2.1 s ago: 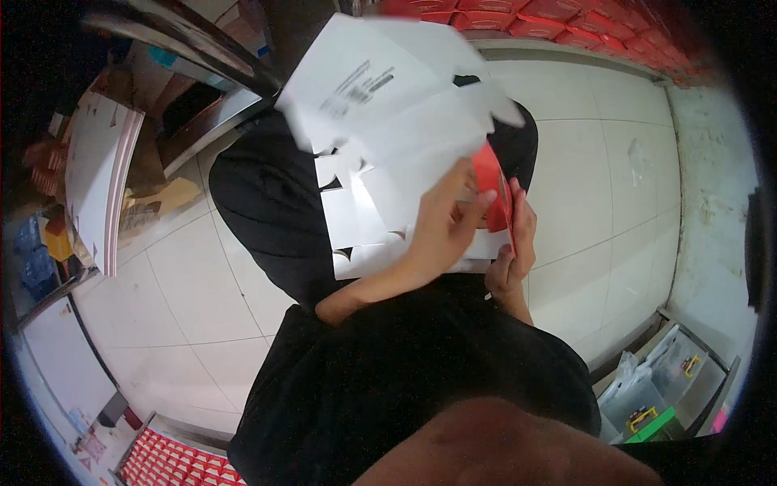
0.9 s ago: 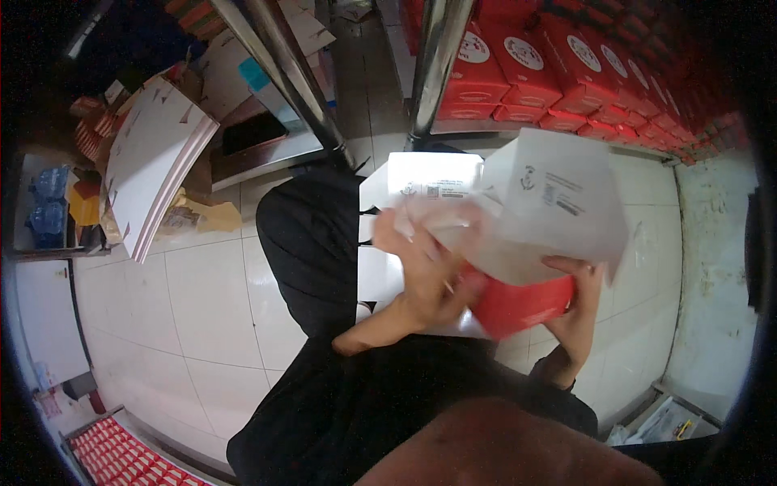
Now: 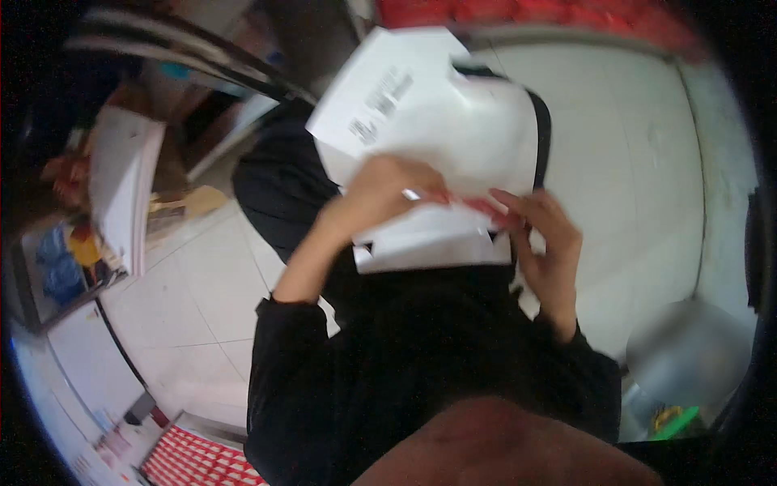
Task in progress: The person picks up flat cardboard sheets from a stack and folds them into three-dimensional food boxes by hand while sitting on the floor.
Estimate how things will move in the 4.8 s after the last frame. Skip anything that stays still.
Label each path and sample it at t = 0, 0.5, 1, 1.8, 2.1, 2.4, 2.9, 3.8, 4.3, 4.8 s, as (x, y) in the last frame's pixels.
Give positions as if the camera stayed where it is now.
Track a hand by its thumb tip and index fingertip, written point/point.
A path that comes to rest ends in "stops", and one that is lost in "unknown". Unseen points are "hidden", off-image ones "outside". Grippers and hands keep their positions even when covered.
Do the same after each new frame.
red and white cardboard food box: (431, 134) (454, 141) (442, 143) (398, 131) (425, 181) (418, 174) (414, 122) (445, 131) (445, 128) (435, 124)
left hand: (441, 204)/(446, 195) (470, 195)/(476, 182) (442, 160)/(438, 136) (419, 194)/(438, 184) (371, 210)/(382, 203) (343, 145)/(344, 124) (347, 118)/(316, 97) (383, 164)/(368, 155) (389, 167)/(372, 164) (380, 163)/(374, 153)
right hand: (510, 227)/(503, 191) (526, 204)/(527, 179) (459, 235)/(470, 235) (505, 215)/(515, 205) (502, 144)/(535, 107) (472, 144)/(466, 120) (484, 81)/(481, 64) (369, 133)/(383, 111) (375, 142)/(381, 117) (375, 134)/(386, 123)

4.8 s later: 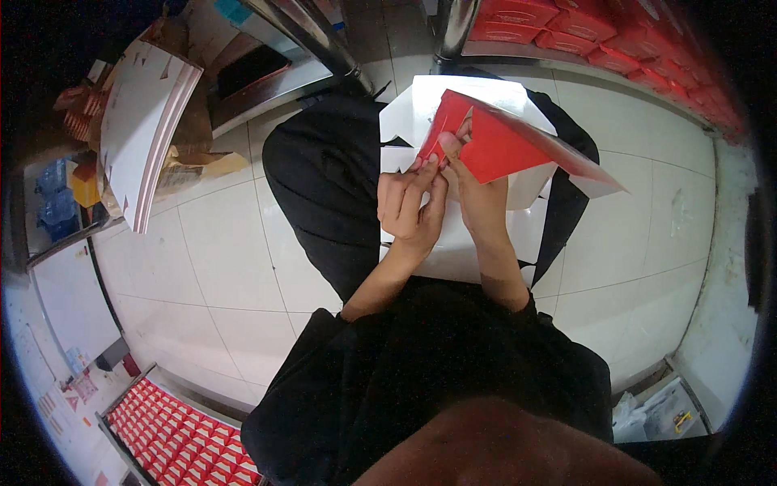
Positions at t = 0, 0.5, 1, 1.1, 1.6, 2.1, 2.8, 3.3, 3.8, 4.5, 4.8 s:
red and white cardboard food box: (500, 148) (481, 154) (479, 166) (483, 174) (471, 178) (473, 172) outside outside outside stops
clear plastic wrapper: (677, 213) (677, 213) (677, 213) (677, 213) (677, 213) (677, 213) hidden hidden (555, 292) (566, 167) (243, 92)
left hand: (432, 170)/(432, 161) (425, 167)/(382, 136) (401, 175)/(414, 145) (391, 176)/(409, 151) (418, 184)/(406, 154) (436, 208)/(462, 143) (526, 175)/(538, 152) (516, 242)/(534, 223) (531, 261)/(540, 239) (515, 228)/(523, 181) (280, 112)/(272, 101)
right hand: (441, 143)/(452, 133) (537, 204)/(574, 194) (535, 197)/(534, 165) (526, 195)/(534, 161) (517, 204)/(521, 175) (475, 213)/(481, 142) (572, 27)/outside (595, 0)/(645, 28) (541, 281)/(551, 283) (581, 200)/(586, 191) (468, 161)/(448, 141)

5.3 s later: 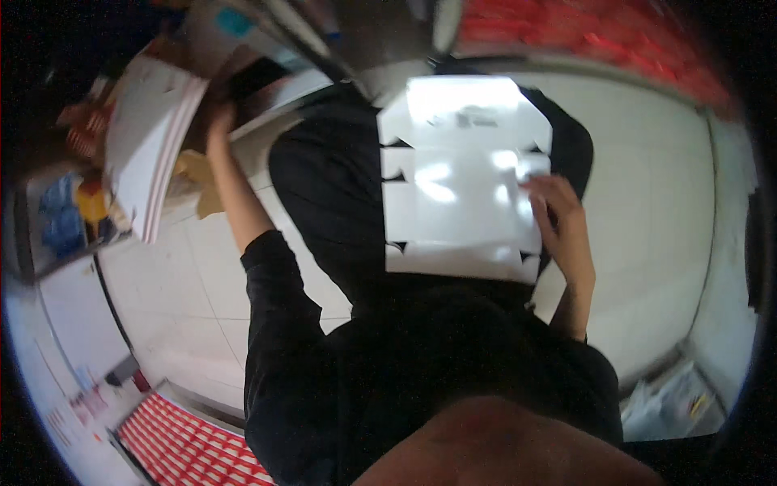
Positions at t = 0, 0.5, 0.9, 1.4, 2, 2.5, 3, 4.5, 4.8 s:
red and white cardboard food box: (461, 182) (461, 182) (469, 182) (457, 183) (452, 185) (452, 185) (449, 179) (502, 185) (476, 157)
torn brown wrapping paper: (198, 182) (198, 182) (198, 182) (198, 182) (198, 182) (234, 164) (221, 174) stops
left hand: (231, 107)/(225, 108) (547, 234)/(533, 194) (451, 155)/(392, 112) (384, 156)/(364, 113) (214, 203)/(214, 203) (261, 194)/(253, 179) (533, 212)/(516, 179) (471, 237)/(481, 213) (470, 241)/(481, 223)
right hand: (537, 203)/(529, 187) (574, 216)/(571, 212) (570, 211)/(566, 209) (577, 207)/(573, 203) (575, 186)/(571, 181) (541, 221)/(551, 203) (521, 248)/(539, 219) (578, 182)/(565, 142) (544, 167)/(530, 136)

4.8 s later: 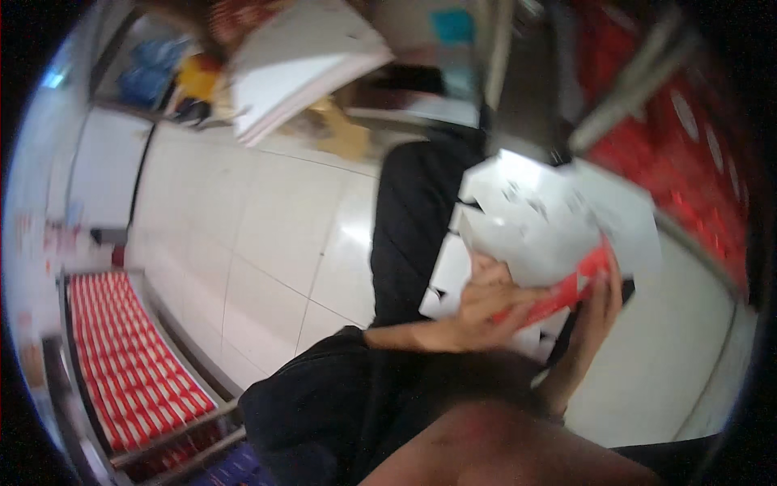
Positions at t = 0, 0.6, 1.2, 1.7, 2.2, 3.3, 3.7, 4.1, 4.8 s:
red and white cardboard food box: (552, 243) (529, 227) (547, 239) (548, 248) (531, 219) (565, 242) (554, 216) (538, 221) (546, 231)
left hand: (525, 301)/(543, 289) (533, 280)/(543, 253) (537, 303)/(558, 281) (518, 310)/(548, 218) (505, 264)/(522, 261) (554, 260)/(560, 239) (554, 271)/(565, 242) (486, 288)/(507, 288) (514, 208)/(507, 185)
right hand: (599, 273)/(599, 246) (551, 281)/(558, 258) (548, 319)/(551, 290) (587, 265)/(628, 247) (544, 301)/(551, 287) (527, 298)/(549, 313) (549, 311)/(564, 302) (595, 325)/(607, 310) (581, 251)/(616, 224)

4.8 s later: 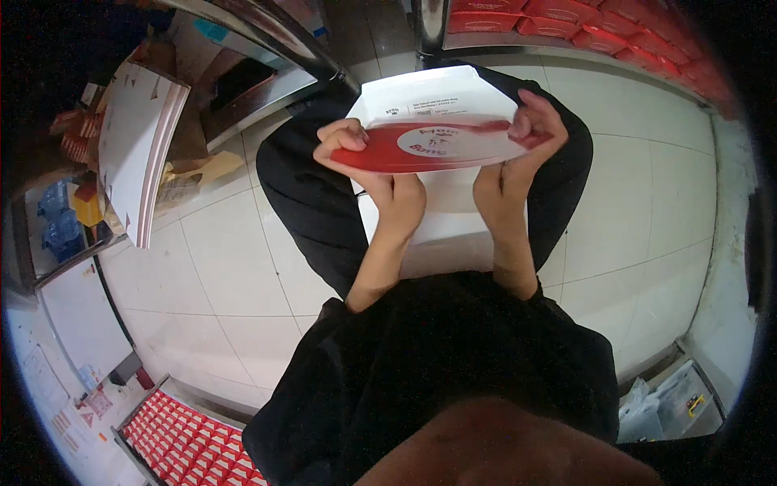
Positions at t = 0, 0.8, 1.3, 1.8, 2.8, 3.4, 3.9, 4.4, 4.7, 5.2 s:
red and white cardboard food box: (437, 152) (436, 153) (441, 151) (652, 33) outside stops
red and white cardboard food box: (443, 200) (443, 200) (443, 200) (443, 200) (434, 173) (438, 175) (420, 161) (407, 157) (406, 155) (431, 145)
left hand: (389, 146)/(356, 134) (394, 174)/(389, 140) (408, 190)/(438, 129) (483, 132)/(480, 87) (517, 218)/(508, 174) (478, 209)/(472, 184) (472, 206)/(466, 190) (464, 190)/(458, 176) (465, 180)/(458, 168) (483, 161)/(477, 149)
right hand: (498, 146)/(524, 95) (491, 177)/(487, 147) (467, 194)/(454, 121) (599, 78)/(648, 76) (525, 136)/(525, 100) (626, 149)/(630, 135) (667, 53)/(655, 67) (681, 70)/(677, 75) (690, 86)/(686, 84) (640, 143)/(624, 125)

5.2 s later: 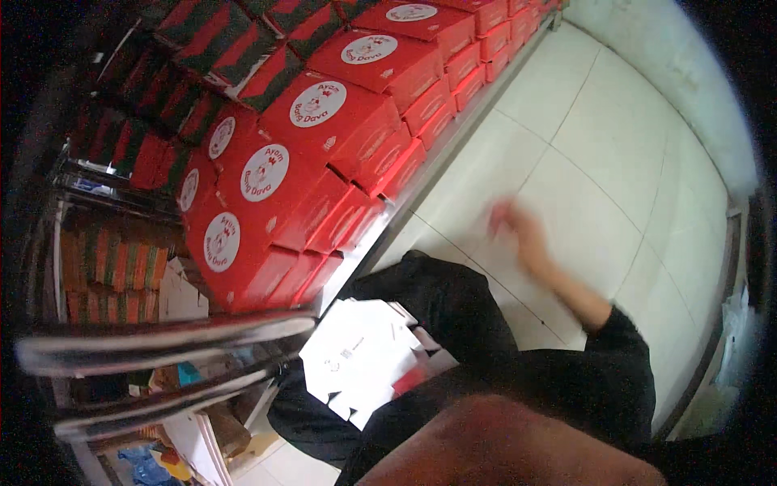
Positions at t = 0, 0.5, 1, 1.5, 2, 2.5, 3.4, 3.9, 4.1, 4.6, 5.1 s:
red and white cardboard food box: (370, 362) (388, 350) (401, 321) (393, 345) (423, 408) (379, 411) (386, 392) (354, 369) (337, 372) (332, 389) (333, 377)
left hand: (402, 357)/(399, 345) (423, 339)/(426, 321) (448, 317)/(442, 305) (472, 359)/(455, 332) (422, 417)/(412, 406) (406, 430)/(393, 429) (410, 443)/(329, 427) (386, 403)/(376, 388) (368, 402)/(367, 393) (373, 419)/(372, 409) (339, 416)/(335, 405)
right hand: (511, 213)/(490, 208) (530, 354)/(487, 327) (509, 306)/(499, 284) (508, 369)/(504, 335) (492, 385)/(489, 324) (465, 363)/(458, 326) (442, 378)/(439, 306) (414, 391)/(399, 375) (411, 404)/(398, 391) (401, 410)/(381, 410) (388, 422)/(388, 428)

